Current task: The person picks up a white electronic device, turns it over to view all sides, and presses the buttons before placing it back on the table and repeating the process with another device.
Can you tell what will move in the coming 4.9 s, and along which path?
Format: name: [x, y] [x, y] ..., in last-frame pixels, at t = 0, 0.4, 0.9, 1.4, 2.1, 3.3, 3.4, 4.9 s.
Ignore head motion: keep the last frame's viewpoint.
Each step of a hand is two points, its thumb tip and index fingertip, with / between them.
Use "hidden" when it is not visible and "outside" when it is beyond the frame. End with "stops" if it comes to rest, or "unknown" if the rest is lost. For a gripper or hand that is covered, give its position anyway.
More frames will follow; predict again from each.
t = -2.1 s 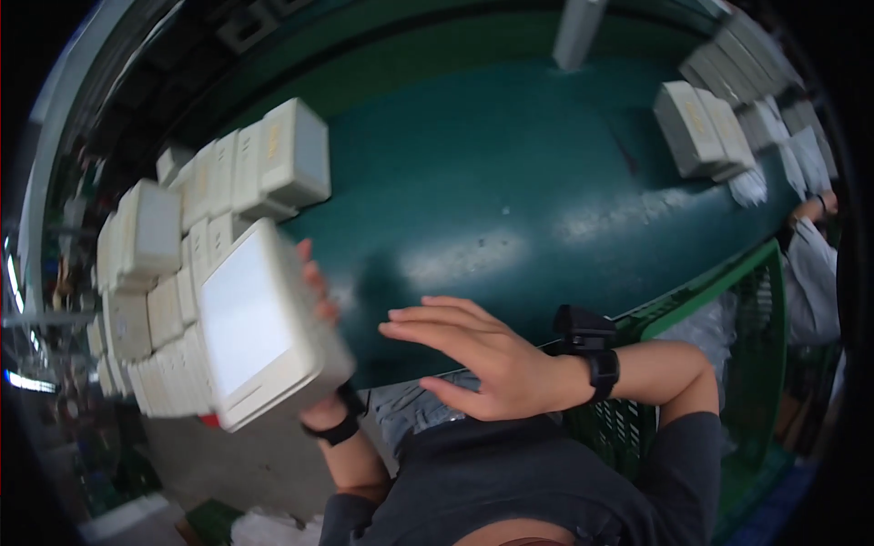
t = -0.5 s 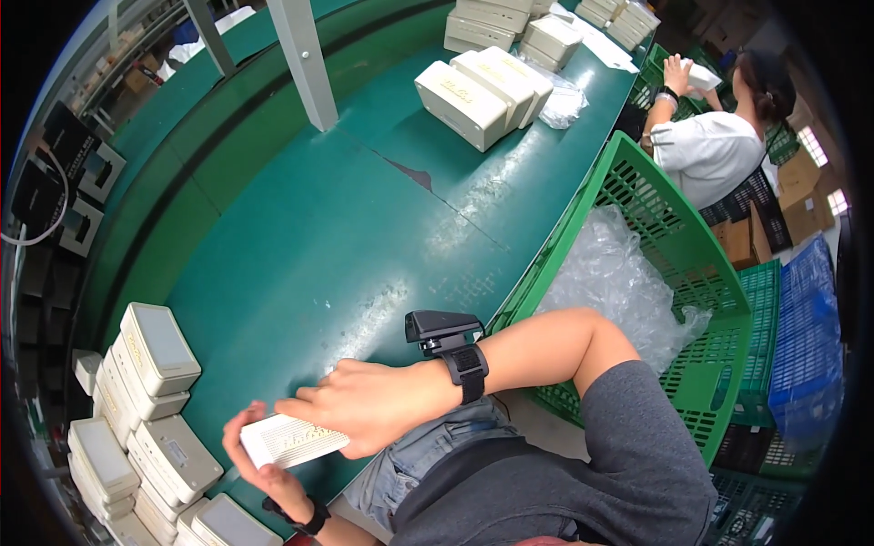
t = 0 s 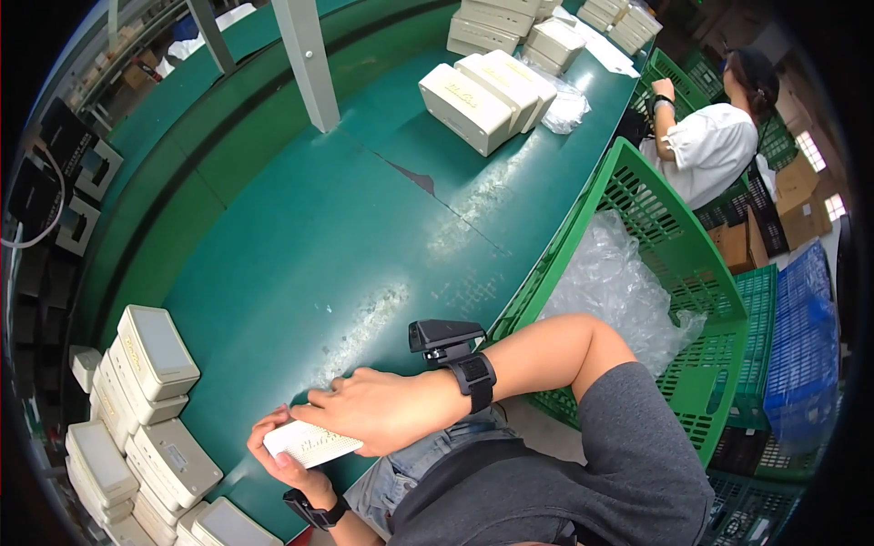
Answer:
white speaker with gold logo: [313, 442] [303, 431] [274, 367] [317, 344] [435, 134] stops
left hand: [279, 454]/[271, 421] [266, 474]/[247, 428] [289, 475]/[277, 455] [288, 472]/[284, 453] [273, 463]/[271, 444] unknown
right hand: [362, 440]/[304, 409] [361, 449]/[305, 409] [288, 355]/[281, 334] [356, 369]/[320, 292] [393, 195]/[375, 159] [365, 459]/[355, 457] [364, 460]/[354, 458] [397, 467]/[376, 462]

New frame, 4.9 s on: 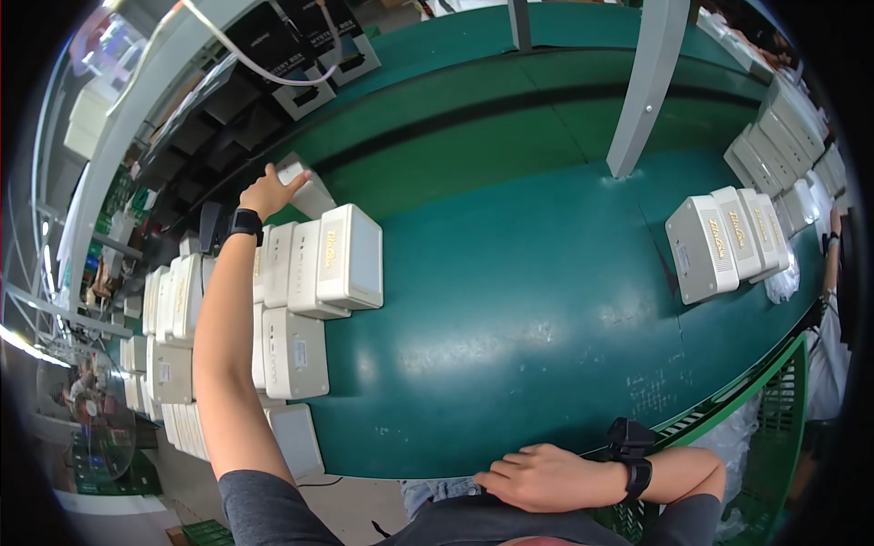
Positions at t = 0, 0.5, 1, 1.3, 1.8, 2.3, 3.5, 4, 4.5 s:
white speaker with gold logo: [307, 188] [317, 165] [404, 214] [488, 389] [492, 376] [474, 393] [328, 426] [431, 395] [440, 401]
left hand: [308, 176]/[269, 165] [309, 156]/[291, 153] [350, 196]/[365, 195] [445, 433]/[411, 339] [451, 454]/[414, 389] [419, 423]/[406, 375] [259, 450]/[267, 373] [341, 383]/[390, 339] [353, 378]/[399, 341]
right hand: [501, 492]/[488, 477] [508, 492]/[481, 474] [494, 442]/[479, 405] [511, 422]/[469, 390] [514, 406]/[503, 351] [490, 417]/[501, 366] [507, 384]/[484, 368] [478, 453]/[466, 396] [480, 490]/[477, 382]

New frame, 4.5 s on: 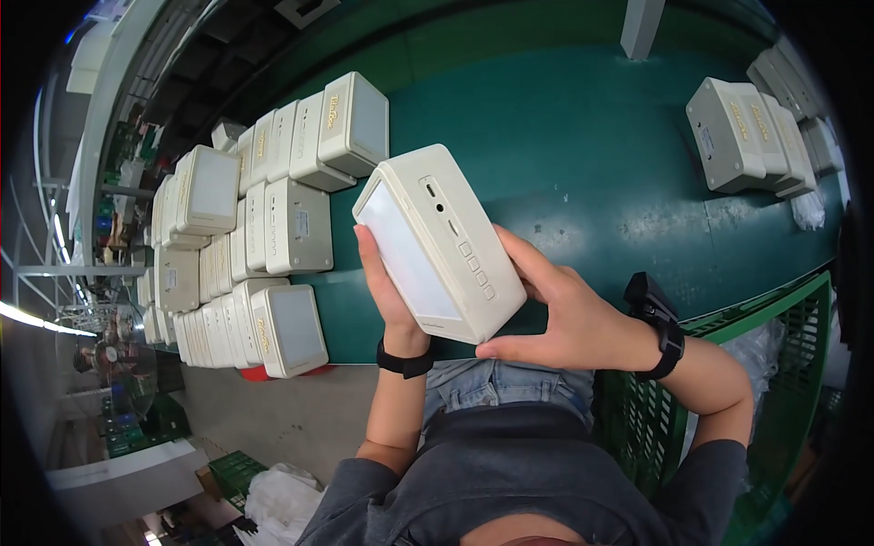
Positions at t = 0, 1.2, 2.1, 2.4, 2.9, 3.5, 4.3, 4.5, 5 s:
white speaker with gold logo: [440, 246] [455, 314] [316, 298] [303, 273] [503, 211] [694, 126] [702, 138] stops
left hand: [349, 234]/[400, 197] [397, 385]/[364, 267] [301, 351]/[285, 247] [324, 293]/[223, 280] [421, 267]/[395, 208] [450, 295]/[467, 281] [482, 301]/[476, 306] stops
right hand: [485, 359]/[481, 222] [497, 336]/[475, 241] [486, 290]/[475, 243] [491, 314]/[489, 217] [517, 244]/[527, 174] [693, 155]/[712, 103] [503, 313]/[493, 292] stops

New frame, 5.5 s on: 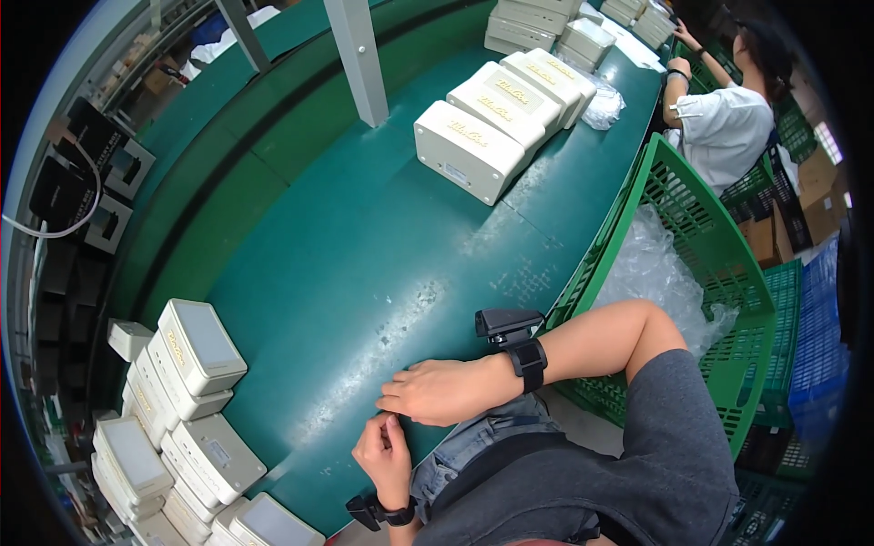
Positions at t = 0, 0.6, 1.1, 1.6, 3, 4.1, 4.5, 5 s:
left hand: [391, 417]/[391, 421] [389, 416]/[389, 420] [387, 419]/[387, 422] [386, 419]/[386, 422] [387, 417]/[388, 422] [396, 408]/[396, 408] outside/[300, 536] unknown
right hand: [416, 415]/[391, 406] [415, 414]/[396, 405] [422, 421]/[404, 412] [427, 422]/[404, 413] [428, 421]/[407, 413] [455, 422]/[417, 412] [452, 413]/[410, 400] [448, 407]/[409, 394]

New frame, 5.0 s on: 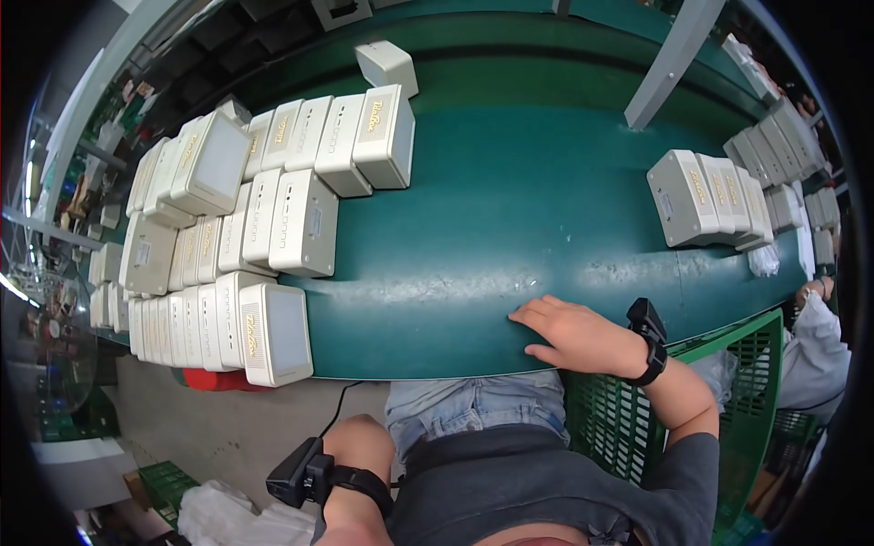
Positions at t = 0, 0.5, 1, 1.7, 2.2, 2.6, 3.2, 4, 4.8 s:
white speaker with gold logo: [386, 67] [386, 67] [391, 59] [430, 223] [441, 286] [433, 279] [424, 316] [447, 280] [441, 281]
right hand: [535, 350]/[516, 315] [535, 268]/[522, 246] [416, 73]/[415, 41] [508, 259]/[487, 210] [485, 328]/[475, 253] [487, 325]/[482, 224] [499, 327]/[487, 236] [501, 272]/[481, 236] [508, 259]/[464, 260]

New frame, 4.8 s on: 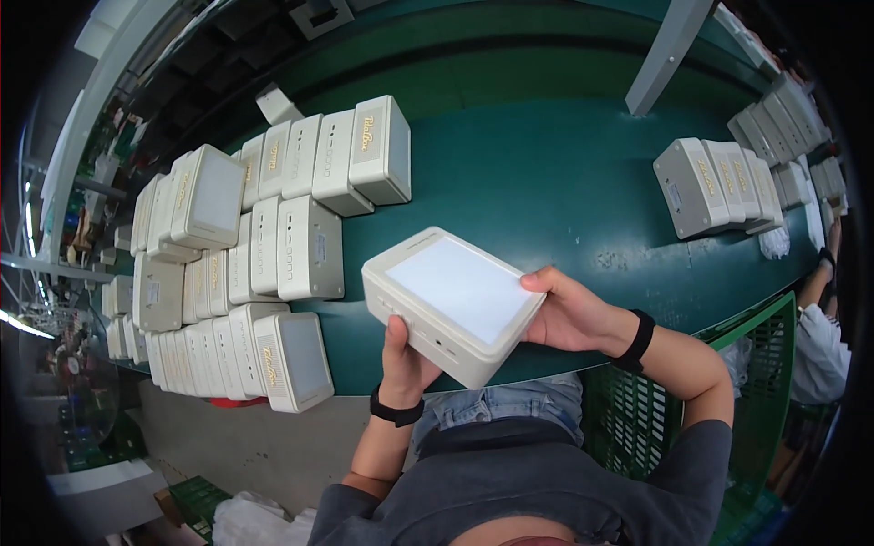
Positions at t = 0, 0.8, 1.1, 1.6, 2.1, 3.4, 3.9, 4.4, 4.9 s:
white speaker with gold logo: [453, 304] [503, 280] [562, 193] [663, 181] [663, 181] [621, 181] [604, 184] [546, 156] [570, 164]
left hand: [392, 316]/[409, 263] [440, 316]/[430, 272] [466, 321]/[478, 304] [492, 338]/[495, 319] [507, 324]/[521, 292] [650, 230]/[662, 175] [635, 232]/[646, 185] [517, 159]/[513, 124] [575, 153]/[576, 120]
right hand: [520, 278]/[475, 276] [518, 300]/[512, 232] [576, 196]/[579, 155] [647, 199]/[656, 157] [528, 341]/[513, 327] [536, 401]/[526, 391] [529, 379]/[529, 371] [527, 401]/[517, 392] [519, 391]/[510, 383]

